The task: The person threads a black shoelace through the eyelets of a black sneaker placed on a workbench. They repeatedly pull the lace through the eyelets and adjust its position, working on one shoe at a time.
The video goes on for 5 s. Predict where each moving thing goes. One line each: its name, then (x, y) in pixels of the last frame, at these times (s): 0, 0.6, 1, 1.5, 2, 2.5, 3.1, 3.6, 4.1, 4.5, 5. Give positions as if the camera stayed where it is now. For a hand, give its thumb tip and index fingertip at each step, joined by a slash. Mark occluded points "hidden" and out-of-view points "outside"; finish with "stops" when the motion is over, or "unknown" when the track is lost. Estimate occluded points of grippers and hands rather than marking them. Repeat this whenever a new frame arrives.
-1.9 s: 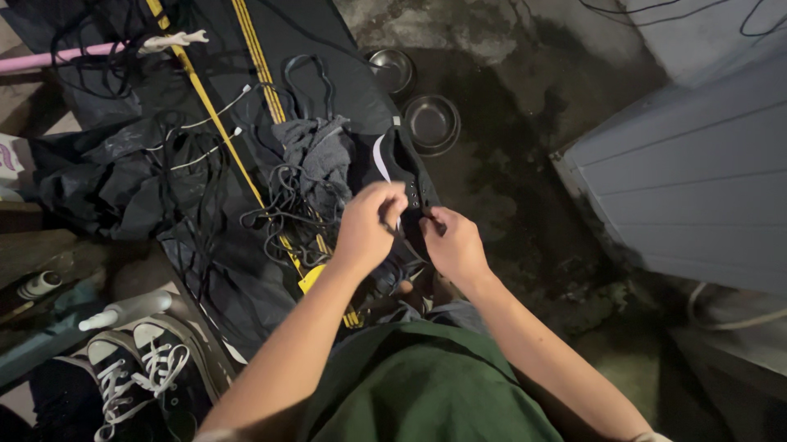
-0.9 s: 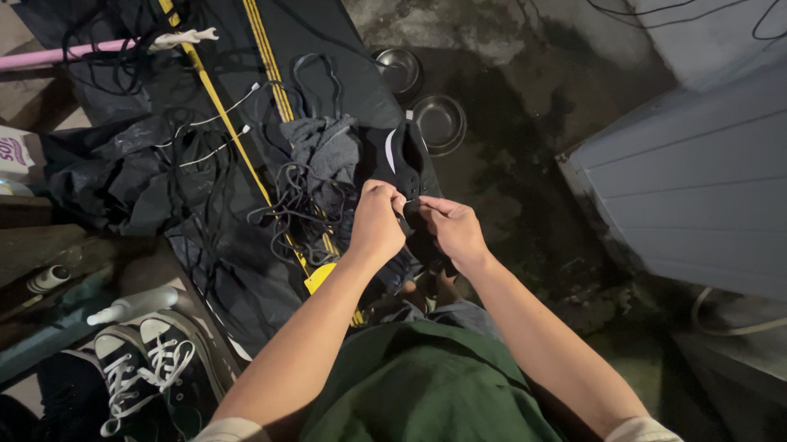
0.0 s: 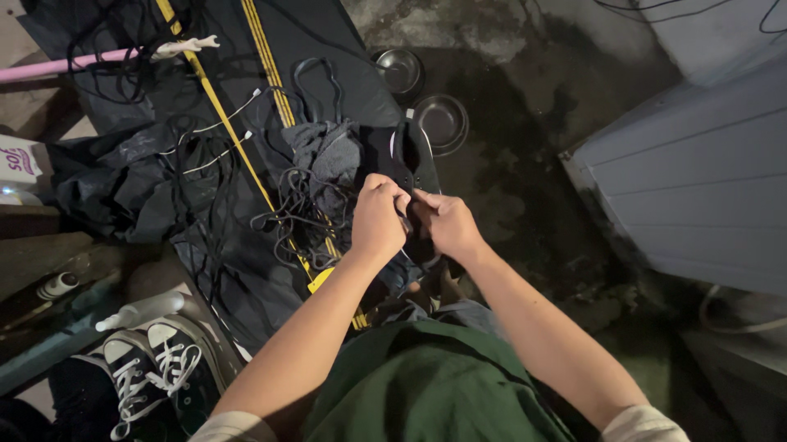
black shoelace: (407, 219) (412, 206) (392, 196) (349, 188) (419, 204) (433, 199) (470, 209) (431, 199) (409, 197) (394, 196) (390, 189)
left hand: (402, 196)/(399, 198) (407, 200)/(401, 203) (367, 192)/(374, 182) (292, 158)/(304, 147) (412, 174)/(420, 154) (413, 175)/(398, 173) (409, 163)/(391, 174) (410, 175)/(392, 189) (382, 196)/(381, 195) (368, 198)/(365, 187) (361, 170)/(341, 188)
right hand: (416, 208)/(410, 193) (417, 205)/(417, 198) (420, 205)/(419, 200) (418, 205)/(418, 199) (421, 209)/(421, 199) (451, 201)/(447, 198) (525, 221)/(520, 223) (434, 209)/(435, 192) (435, 200)/(437, 194) (430, 205)/(433, 199) (430, 205)/(433, 199)

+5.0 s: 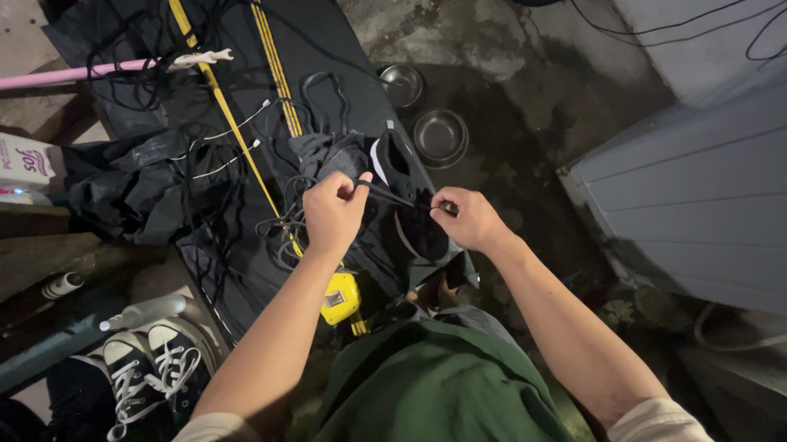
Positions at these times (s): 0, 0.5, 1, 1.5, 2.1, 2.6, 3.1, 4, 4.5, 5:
black shoelace: (395, 198) (393, 196) (387, 196) (383, 201) (380, 212) (385, 213) (392, 208) (399, 208) stops
left hand: (367, 179)/(347, 196) (366, 175)/(351, 198) (357, 177)/(357, 183) (361, 188)/(364, 186) (355, 206)/(360, 205) (354, 216)/(356, 209) (379, 201)/(359, 216) (387, 214)/(363, 213) (394, 209)/(394, 201) (391, 204)/(388, 209)
right hand: (433, 214)/(436, 209) (432, 215)/(435, 210) (432, 215)/(435, 209) (416, 212)/(417, 203) (414, 213)/(414, 204) (426, 210)/(428, 205) (409, 212)/(409, 201) (424, 209)/(423, 201) (410, 215)/(411, 208) (418, 208)/(420, 205)

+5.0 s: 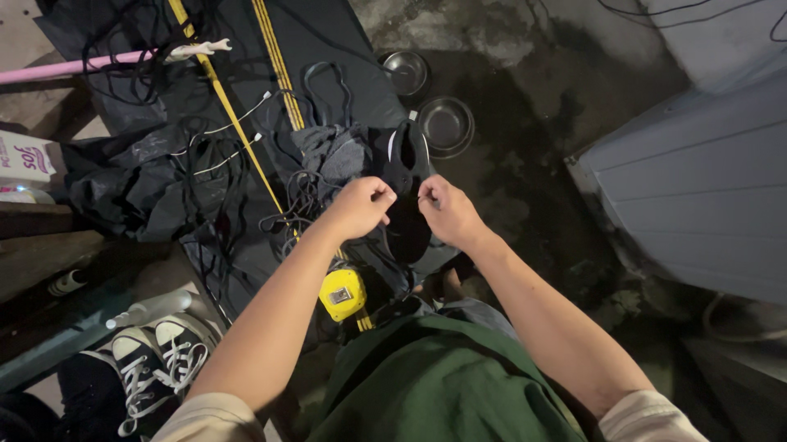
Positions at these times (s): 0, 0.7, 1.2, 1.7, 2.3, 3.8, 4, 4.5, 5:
black sneaker with white sole: (407, 193) (406, 193) (406, 193) (405, 191) (406, 191) (418, 198) (417, 205) (420, 213) (423, 201)
black shoelace: (406, 200) (400, 204) (397, 203) (397, 200) (392, 203) (472, 200) (458, 209) (441, 214) (479, 197)
left hand: (392, 195)/(390, 200) (368, 184)/(372, 174) (372, 195)/(375, 187) (366, 194)/(363, 196) (358, 182)/(363, 183) (408, 187)/(402, 178) (409, 193)/(397, 192) (420, 191)/(398, 189) (408, 198)/(405, 194)
right hand: (421, 200)/(423, 196) (427, 202)/(424, 207) (427, 203)/(422, 208) (431, 198)/(422, 202) (430, 197)/(425, 202) (522, 192)/(522, 195) (496, 196)/(503, 178) (449, 223)/(444, 213) (523, 191)/(518, 185)

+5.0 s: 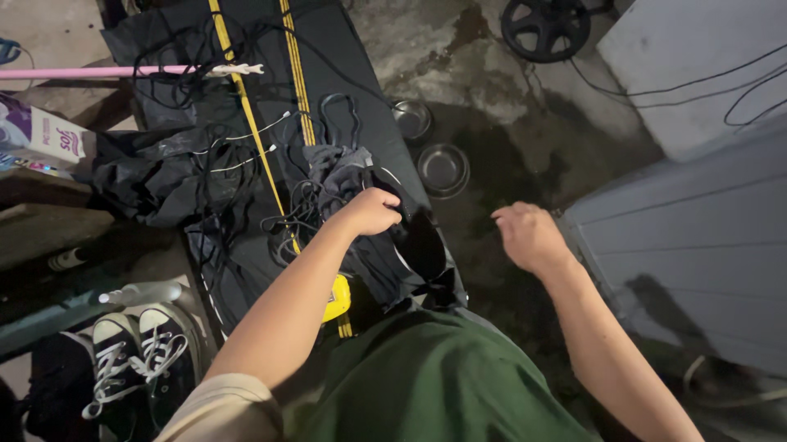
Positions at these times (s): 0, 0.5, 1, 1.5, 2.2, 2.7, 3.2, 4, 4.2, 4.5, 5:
black shoelace: (461, 223) (493, 209) (524, 191) (463, 212) (434, 223) (443, 218) (454, 212) (443, 220) stops
left hand: (397, 218)/(395, 216) (401, 225)/(397, 213) (400, 219)/(388, 219) (398, 223)/(386, 222) (401, 226)/(394, 227) (413, 216)/(406, 196) (428, 208)/(425, 203) (429, 213)/(427, 211) (428, 213)/(425, 211) (420, 204)/(421, 200) (419, 223)/(417, 219)
right hand: (500, 221)/(496, 215) (546, 201)/(542, 191) (578, 174)/(570, 171) (463, 209)/(459, 203) (430, 217)/(427, 217) (439, 201)/(435, 200) (455, 193)/(448, 191) (445, 218)/(434, 205) (451, 221)/(440, 208) (450, 223)/(440, 214) (445, 229)/(442, 220)

